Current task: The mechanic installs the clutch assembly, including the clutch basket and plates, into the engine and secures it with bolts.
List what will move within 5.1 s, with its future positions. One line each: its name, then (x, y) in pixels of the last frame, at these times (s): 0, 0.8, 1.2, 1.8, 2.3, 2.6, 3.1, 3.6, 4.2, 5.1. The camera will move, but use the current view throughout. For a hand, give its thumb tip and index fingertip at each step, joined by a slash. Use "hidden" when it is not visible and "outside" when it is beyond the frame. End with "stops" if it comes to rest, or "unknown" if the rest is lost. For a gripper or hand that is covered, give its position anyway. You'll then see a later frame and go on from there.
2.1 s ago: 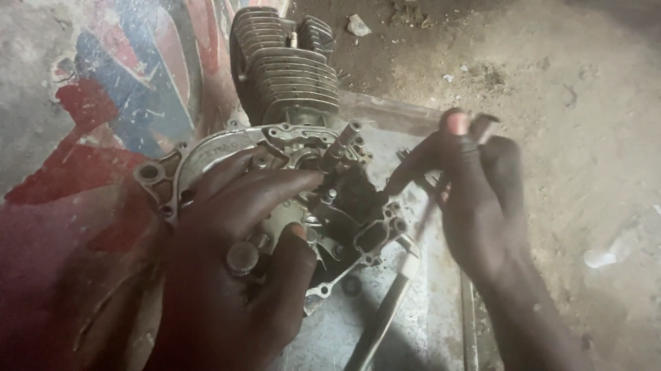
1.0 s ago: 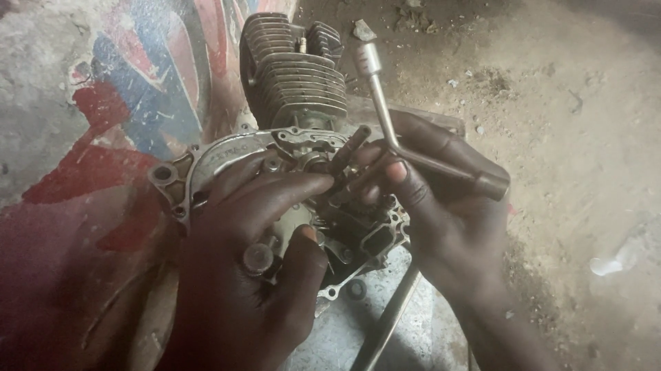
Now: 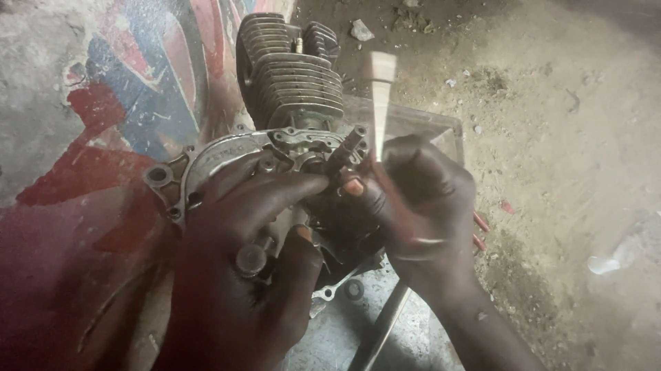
Y-shaped socket wrench: (378, 163) (392, 171) (366, 155) (359, 156) (349, 147) (362, 149) (377, 159) (381, 162) (383, 152) (386, 167)
left hand: (303, 235)/(316, 182) (306, 229)/(321, 180) (298, 227)/(313, 177) (291, 228)/(314, 175) (293, 237)/(319, 180) (300, 226)/(320, 178) (304, 225)/(320, 179) (295, 235)/(317, 181) (300, 226)/(320, 179) (300, 226)/(319, 182)
right hand: (353, 182)/(367, 164) (341, 184)/(337, 176) (339, 183)/(331, 177) (355, 177)/(327, 179) (341, 181)/(343, 174) (358, 174)/(328, 164) (353, 181)/(354, 180) (365, 178)/(344, 170) (365, 180)/(337, 166) (358, 189)/(337, 187)

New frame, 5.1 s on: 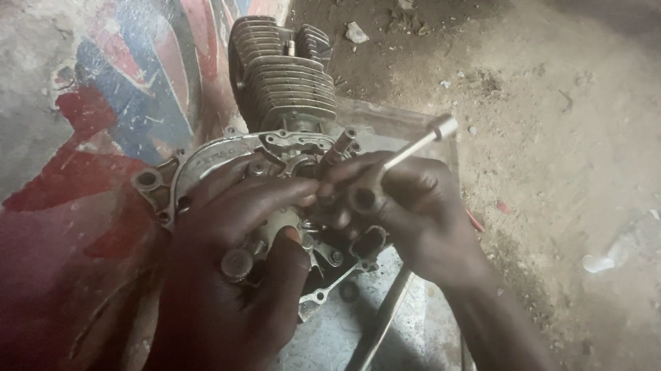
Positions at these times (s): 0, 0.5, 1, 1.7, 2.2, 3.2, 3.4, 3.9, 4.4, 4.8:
Y-shaped socket wrench: (380, 170) (375, 164) (369, 168) (379, 168) (371, 161) (364, 158) (367, 160) (391, 171) (389, 171) (379, 161)
left hand: (294, 230)/(313, 186) (299, 228)/(312, 183) (299, 231)/(314, 185) (294, 233)/(310, 187) (303, 231)/(314, 186) (286, 243)/(311, 185) (292, 238)/(318, 182) (299, 234)/(311, 188) (289, 241)/(311, 185) (301, 231)/(320, 184)
right hand: (352, 192)/(331, 191) (356, 190)/(322, 197) (340, 186)/(340, 181) (349, 180)/(379, 124) (374, 181)/(339, 150) (352, 188)/(330, 178) (349, 190)/(336, 179) (348, 177)/(340, 180) (344, 188)/(335, 161) (358, 190)/(324, 192)

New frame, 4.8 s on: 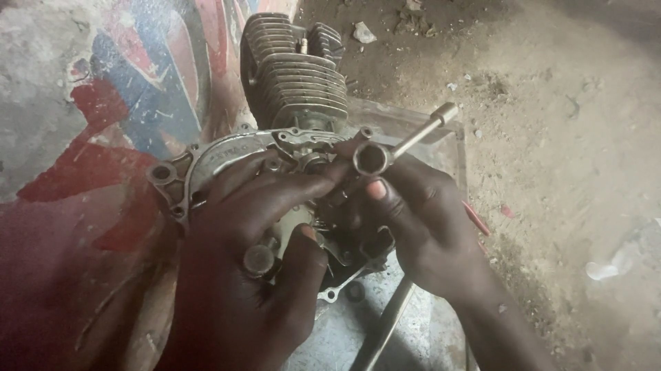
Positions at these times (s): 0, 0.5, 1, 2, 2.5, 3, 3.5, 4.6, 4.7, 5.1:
Y-shaped socket wrench: (390, 158) (392, 170) (399, 170) (374, 156) (371, 159) (373, 160) (374, 163) (376, 156) (376, 154) (384, 157)
left hand: (315, 225)/(333, 179) (312, 228)/(329, 182) (308, 229)/(333, 185) (314, 225)/(326, 180) (306, 227)/(326, 181) (304, 231)/(323, 181) (307, 226)/(316, 183) (304, 227)/(318, 181) (306, 226)/(319, 182) (315, 226)/(324, 184)
right hand: (371, 186)/(334, 188) (347, 181)/(352, 172) (370, 193)/(344, 164) (365, 193)/(363, 157) (364, 184)/(336, 172) (365, 188)/(348, 179) (358, 186)/(335, 171) (383, 173)/(364, 147) (382, 169)/(378, 152) (378, 173)/(364, 149)

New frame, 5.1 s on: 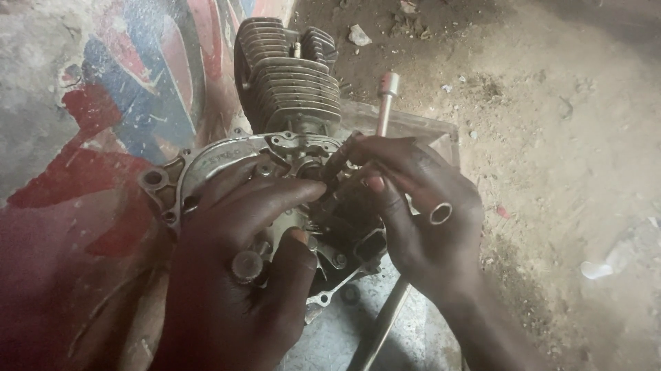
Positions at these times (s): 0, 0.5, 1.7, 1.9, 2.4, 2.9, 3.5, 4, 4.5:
Y-shaped socket wrench: (379, 160) (374, 163) (374, 160) (369, 170) (373, 166) (384, 155) (385, 157) (387, 161) (377, 166)
left hand: (309, 230)/(319, 187) (305, 231)/(316, 187) (303, 232)/(318, 186) (305, 230)/(322, 187) (299, 230)/(318, 184) (302, 233)/(318, 184) (297, 234)/(320, 185) (304, 231)/(320, 186) (299, 232)/(334, 188)
right hand: (372, 176)/(359, 152) (372, 181)/(386, 163) (372, 169)/(374, 158) (363, 190)/(352, 164) (379, 190)/(362, 165) (387, 169)/(370, 149) (386, 167)/(402, 182) (376, 170)/(357, 161) (370, 187)/(357, 164)

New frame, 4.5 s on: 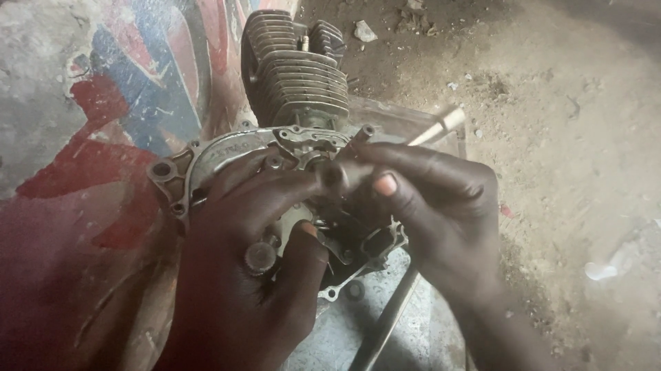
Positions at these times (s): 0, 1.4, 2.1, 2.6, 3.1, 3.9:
Y-shaped socket wrench: (386, 161) (368, 151) (376, 150) (406, 177) (421, 181) (384, 159)
left hand: (308, 226)/(344, 182) (308, 224)/(326, 180) (309, 228)/(328, 180) (311, 222)/(329, 179) (311, 223)/(325, 182) (328, 238)/(312, 131)
right hand: (379, 182)/(366, 159) (393, 179)/(368, 143) (392, 166)/(364, 147) (447, 161)/(402, 174) (438, 146)/(409, 183) (389, 158)/(356, 180)

